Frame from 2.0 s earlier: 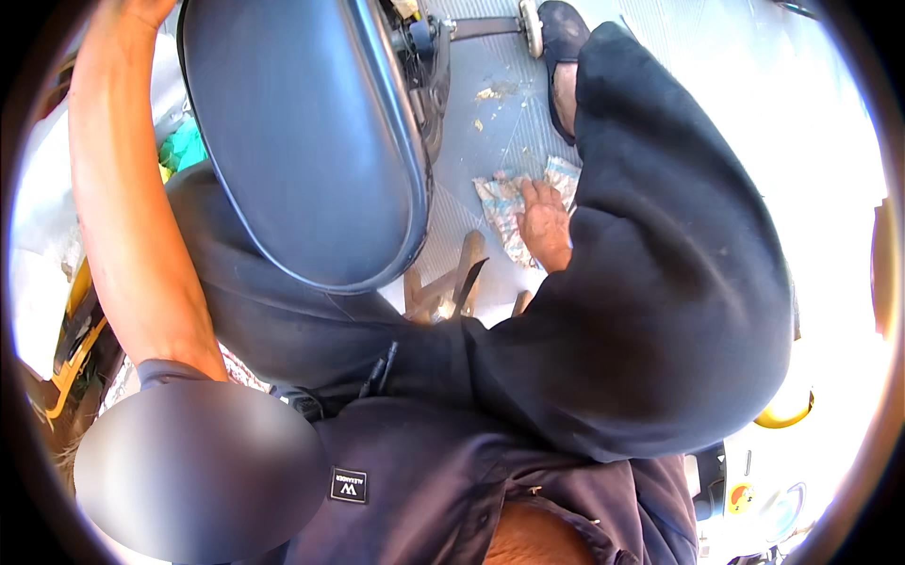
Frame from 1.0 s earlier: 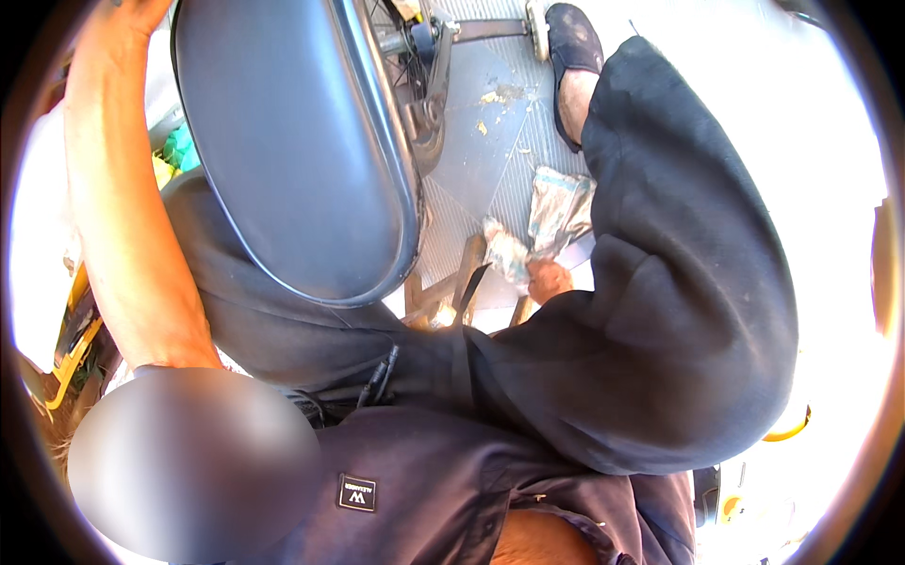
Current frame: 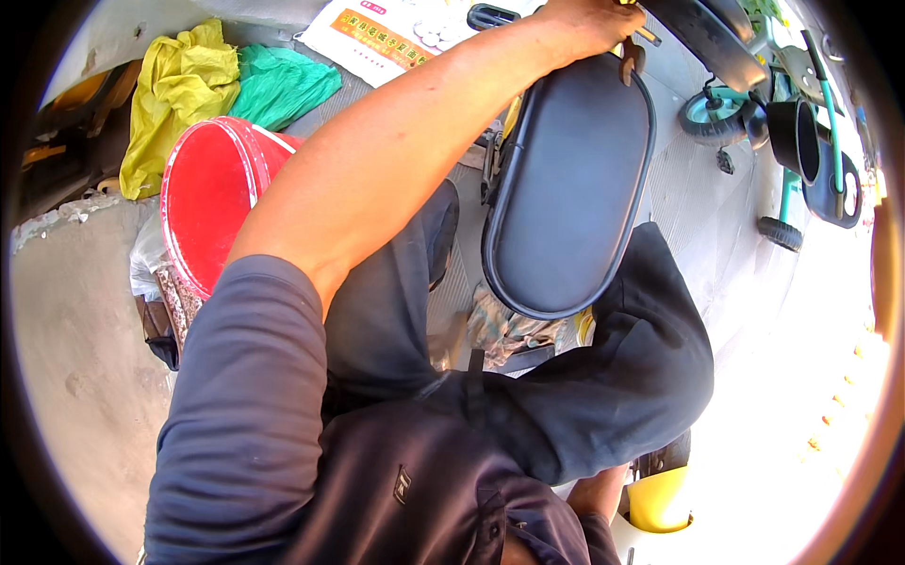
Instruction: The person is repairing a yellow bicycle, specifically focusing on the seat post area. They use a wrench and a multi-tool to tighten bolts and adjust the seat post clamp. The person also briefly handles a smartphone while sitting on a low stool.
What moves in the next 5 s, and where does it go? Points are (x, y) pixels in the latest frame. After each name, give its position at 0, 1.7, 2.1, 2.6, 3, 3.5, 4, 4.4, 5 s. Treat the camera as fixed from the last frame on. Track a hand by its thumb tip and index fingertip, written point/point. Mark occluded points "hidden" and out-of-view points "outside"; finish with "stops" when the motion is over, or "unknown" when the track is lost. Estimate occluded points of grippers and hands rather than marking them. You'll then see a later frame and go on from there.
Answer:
rusty open-end wrench: (629, 51) (647, 50) (658, 74) (663, 79) (660, 75) (656, 65) (645, 51) (642, 58) (580, 37)
yellow bicycle with black seats: (587, 113) (593, 107) (596, 115) (600, 118) (600, 113) (598, 112) (586, 100) (588, 107) (579, 76)
left hand: (637, 27)/(631, 20) (635, 1)/outside (642, 30)/(628, 22) (649, 32)/(636, 30) (644, 32)/(622, 28) (648, 20)/(636, 14) (644, 8)/outside (633, 27)/(621, 17) (627, 8)/outside
right hand: (642, 299)/(645, 289) (432, 194)/(432, 178) (394, 183)/(393, 169) (388, 192)/(385, 180) (395, 214)/(391, 203) (409, 242)/(405, 231) (414, 269)/(410, 260) (431, 279)/(428, 269) (538, 316)/(535, 307)

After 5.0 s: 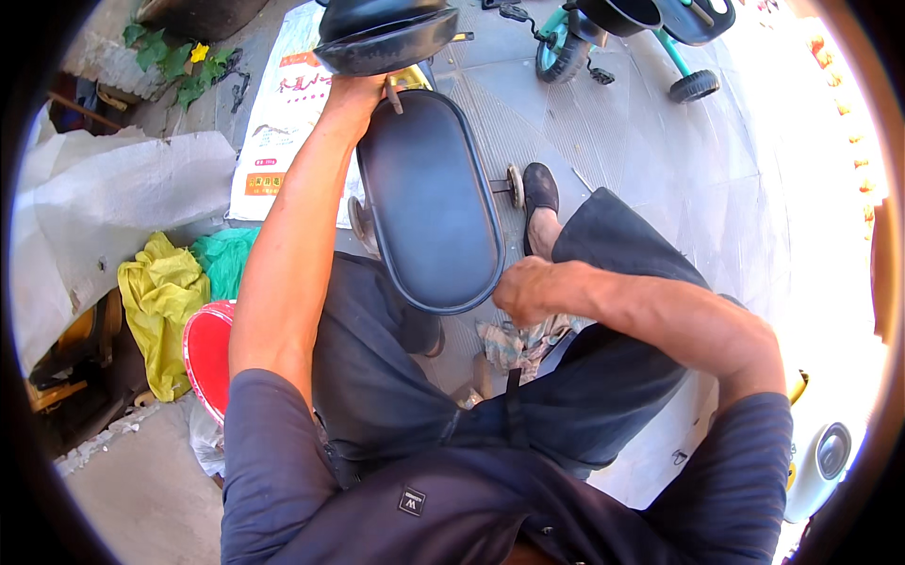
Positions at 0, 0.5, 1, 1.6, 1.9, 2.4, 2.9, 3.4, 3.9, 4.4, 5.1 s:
rusty open-end wrench: (392, 93) (345, 91) (358, 83) (347, 87) (346, 90) (346, 89) (343, 89) (344, 90) (344, 90) (349, 88) (343, 93)
flat silver multi-hole spanner: hidden (553, 139) (461, 59) (440, 91) (431, 91) (432, 68) (464, 80) (424, 45) hidden hidden (378, 23)
left hand: (399, 46)/(393, 41) (370, 54)/(375, 39) (388, 53)/(386, 36) (378, 53)/(371, 39) (378, 53)/(369, 42) (378, 55)/(369, 42) (374, 55)/(368, 42) (377, 54)/(369, 42) (380, 53)/(369, 40) (383, 52)/(375, 39) (379, 58)/(362, 39)
right hand: (519, 315)/(516, 309) (571, 130)/(560, 133) (483, 54)/(463, 57) (449, 94)/(442, 93) (439, 105)/(432, 103) (446, 75)/(447, 77) (451, 60)/(459, 65) (465, 15)/(452, 19) (459, 11)/(446, 13) (461, 15)/(446, 13) (426, 26)/(418, 24)

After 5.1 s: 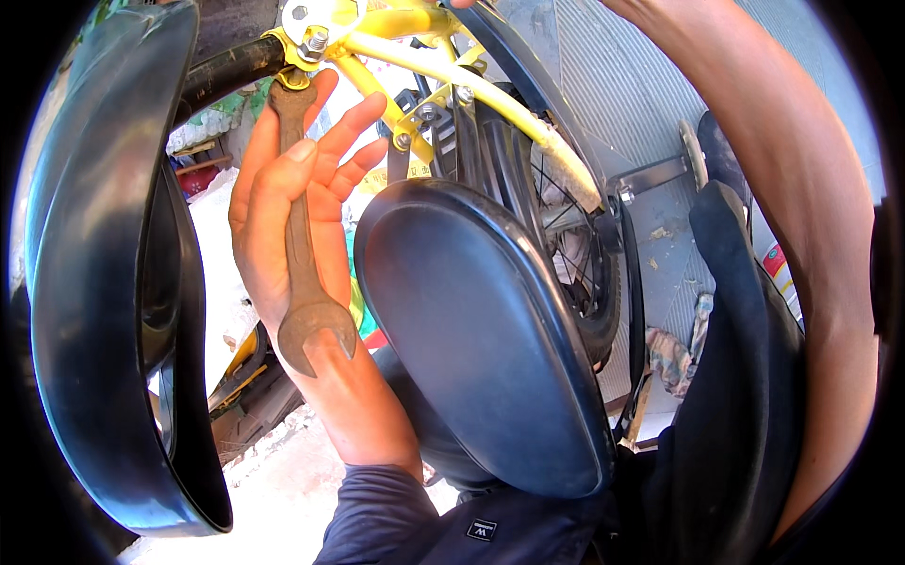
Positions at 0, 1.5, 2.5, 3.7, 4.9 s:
rusty open-end wrench: (300, 233) (298, 235) (297, 234) (302, 250) (326, 264)
flat silver multi-hole spanner: (317, 17) (302, 20) (306, 22) (299, 37) (314, 46)
yellow bicycle with black seats: (431, 191) (430, 193) (430, 192) (439, 207) (451, 217)
left hand: (301, 146)/(293, 79) (301, 141)/(296, 79) (306, 145)/(309, 83) (334, 152)/(329, 113) (349, 171)/(347, 125)
right hand: outside outside outside outside (345, 3)/(347, 4)

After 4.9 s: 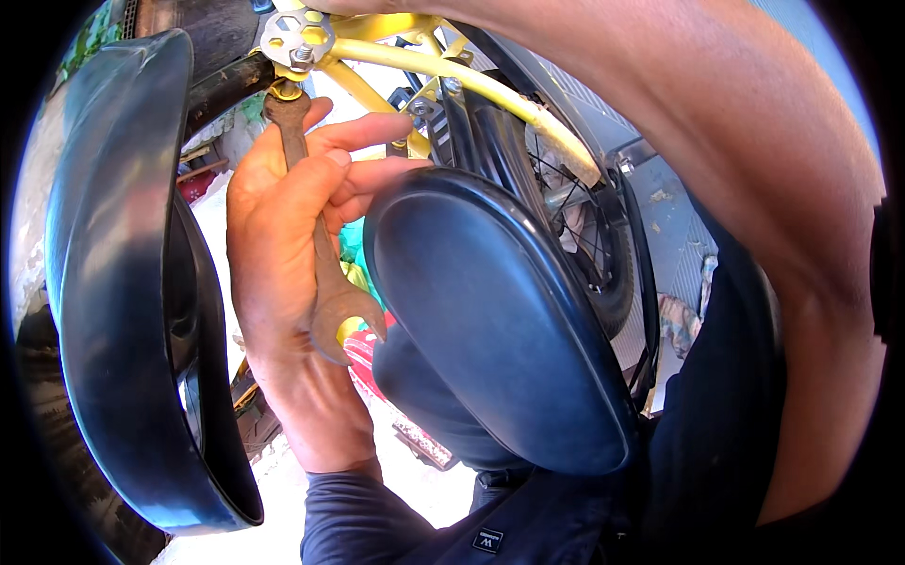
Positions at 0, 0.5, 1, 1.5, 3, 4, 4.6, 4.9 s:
rusty open-end wrench: (321, 237) (324, 238) (323, 232) (306, 225) (310, 210) (317, 209) (305, 224) (309, 221)
flat silver multi-hole spanner: (297, 37) (298, 36) (305, 36) (295, 35) (287, 1) (252, 14) (255, 22) (267, 24)
yellow bicycle with black seats: (441, 181) (441, 182) (439, 178) (422, 170) (427, 161) (423, 162) (415, 169) (418, 168)
left hand: (336, 141)/(333, 104) (342, 139)/(330, 105) (331, 143)/(329, 101) (320, 138)/(321, 97) (322, 128)/(327, 81) (325, 122)/(336, 81) (307, 133)/(318, 84) (311, 129)/(318, 83)
right hand: outside (351, 10)/(352, 5) (351, 28)/(354, 16) (348, 29)/(358, 20) outside outside outside outside

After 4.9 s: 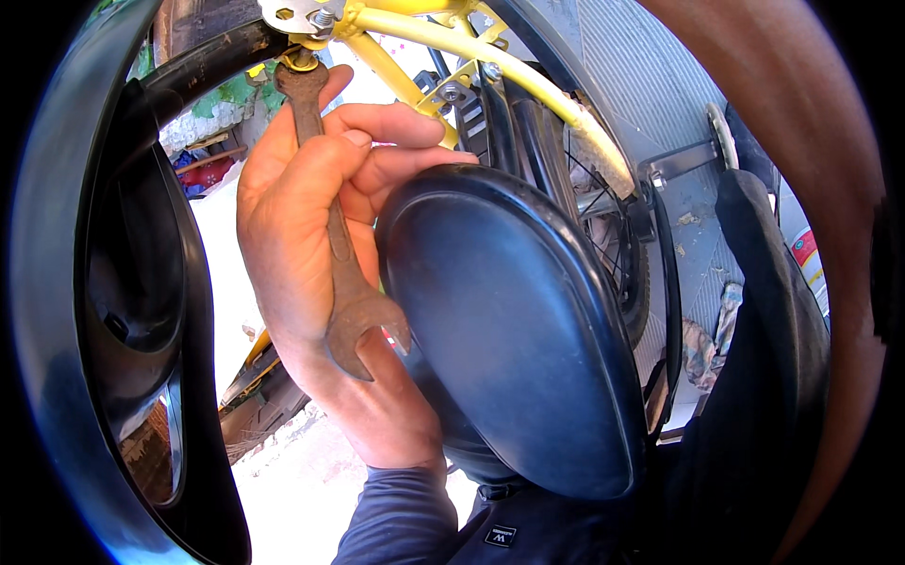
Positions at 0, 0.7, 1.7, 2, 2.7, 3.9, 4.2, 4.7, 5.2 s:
rusty open-end wrench: (338, 229) (347, 216) (355, 218) (335, 223) (335, 218) (344, 228) (343, 228) (342, 221) (348, 220)
flat silver multi-hole spanner: (300, 13) (308, 6) (304, 15) (301, 13) (303, 14) (312, 13) (311, 15) (315, 15) (323, 12)
yellow bicycle with black seats: (460, 181) (485, 152) (473, 153) (485, 169) (461, 162) (466, 195) (471, 215) (460, 216) (465, 226)
left hand: (347, 131)/(355, 79) (361, 125)/(372, 78) (364, 114)/(348, 64) (354, 136)/(353, 78) (352, 136)/(355, 84) (350, 142)/(360, 92) (349, 145)/(353, 92) (344, 142)/(356, 91) (340, 142)/(367, 106)

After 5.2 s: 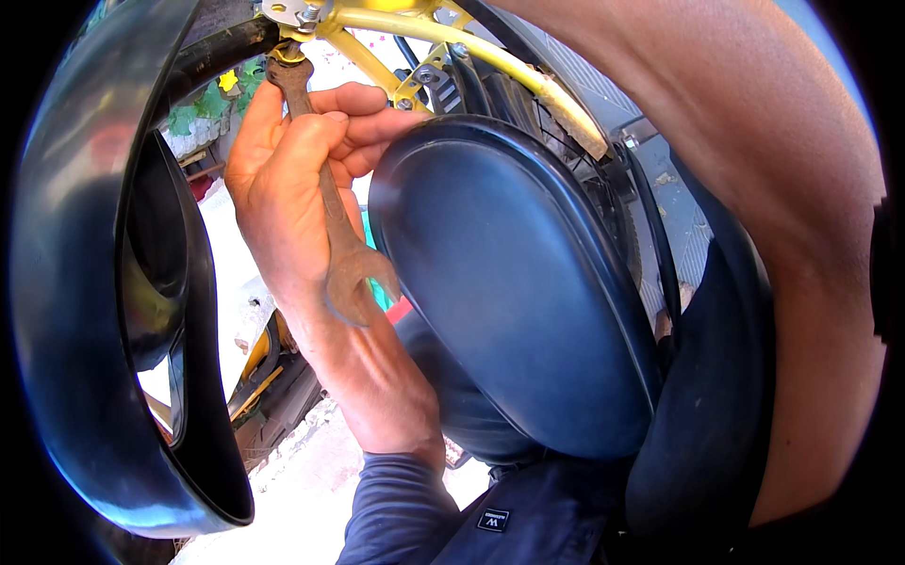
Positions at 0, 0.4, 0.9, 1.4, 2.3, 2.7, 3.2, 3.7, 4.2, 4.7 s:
rusty open-end wrench: (331, 195) (336, 190) (319, 180) (296, 196) (260, 231) hidden hidden hidden hidden hidden
flat silver multi-hole spanner: (293, 10) (308, 12) hidden hidden hidden (512, 467) (563, 439) (454, 447) (455, 409) (604, 508)
yellow bicycle with black seats: (452, 141) (440, 132) (497, 66) (454, 134) (386, 227) (369, 185) (391, 150) (407, 150) (406, 152) (412, 206)
left hand: (319, 118)/(343, 84) (328, 119)/(347, 83) (326, 95)/(340, 60) (313, 121)/(322, 97) (156, 224)/(204, 161) (141, 65)/(185, 64) unknown

